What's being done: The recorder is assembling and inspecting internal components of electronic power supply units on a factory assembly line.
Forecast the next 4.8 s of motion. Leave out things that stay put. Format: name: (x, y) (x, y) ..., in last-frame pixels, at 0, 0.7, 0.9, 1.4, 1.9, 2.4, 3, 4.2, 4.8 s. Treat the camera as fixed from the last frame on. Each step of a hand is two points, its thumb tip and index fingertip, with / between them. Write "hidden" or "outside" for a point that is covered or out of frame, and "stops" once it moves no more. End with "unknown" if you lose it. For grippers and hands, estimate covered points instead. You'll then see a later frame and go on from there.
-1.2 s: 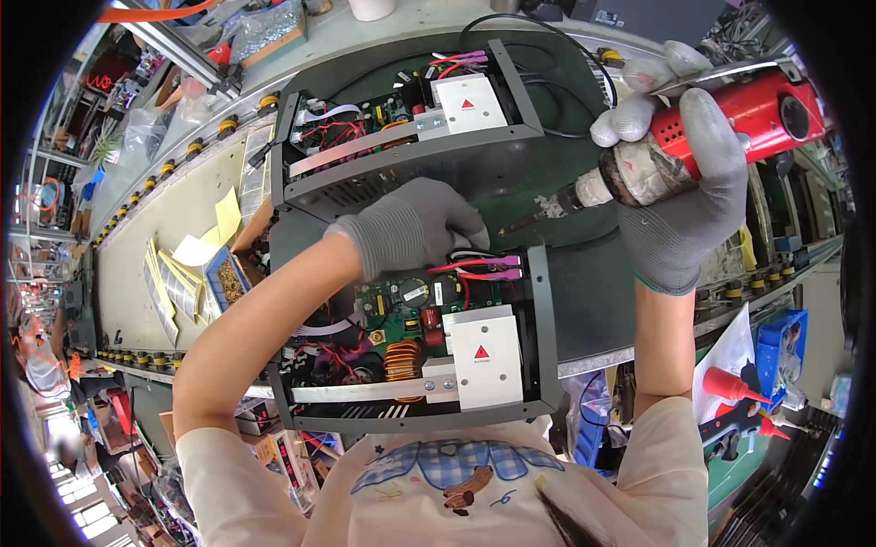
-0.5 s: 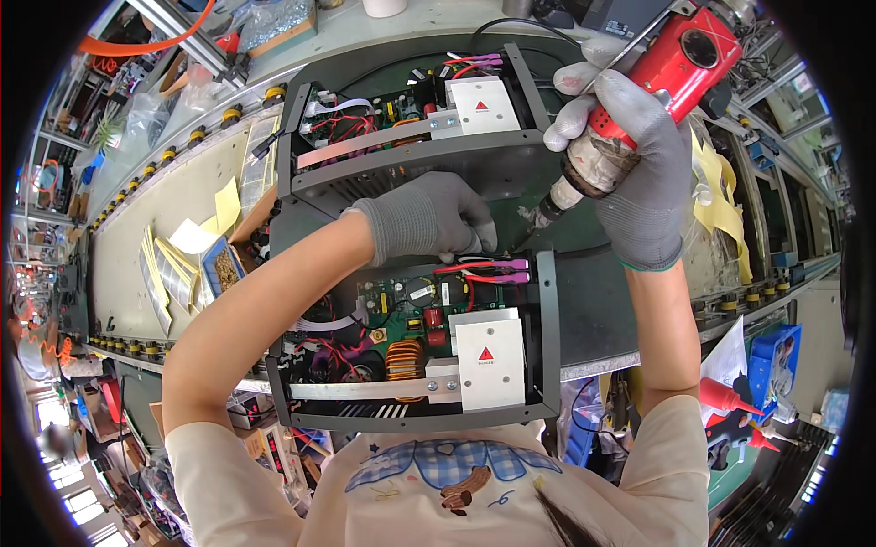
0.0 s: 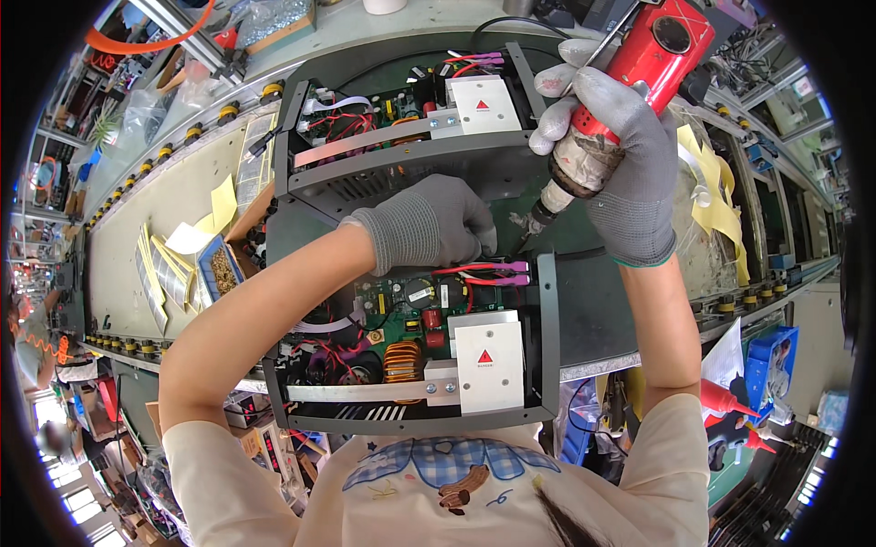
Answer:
red pneumatic screwdriver: (616, 107) (582, 97) (573, 112) (578, 105) (631, 167) (615, 150) (610, 159) hidden hidden
left hand: (466, 249)/(478, 245) (473, 242)/(481, 233) (476, 242)/(481, 235) (474, 244)/(485, 229) (479, 248)/(485, 248) (480, 238)/(483, 234) (488, 244)/(486, 238) (470, 251)/(461, 245) (442, 256)/(442, 254)
right hand: (586, 72)/(561, 80) (570, 45)/(548, 43) (559, 41)/(539, 41) (556, 70)/(534, 61) (570, 161)/(557, 98) (501, 208)/(506, 129) (485, 221)/(490, 140) unknown

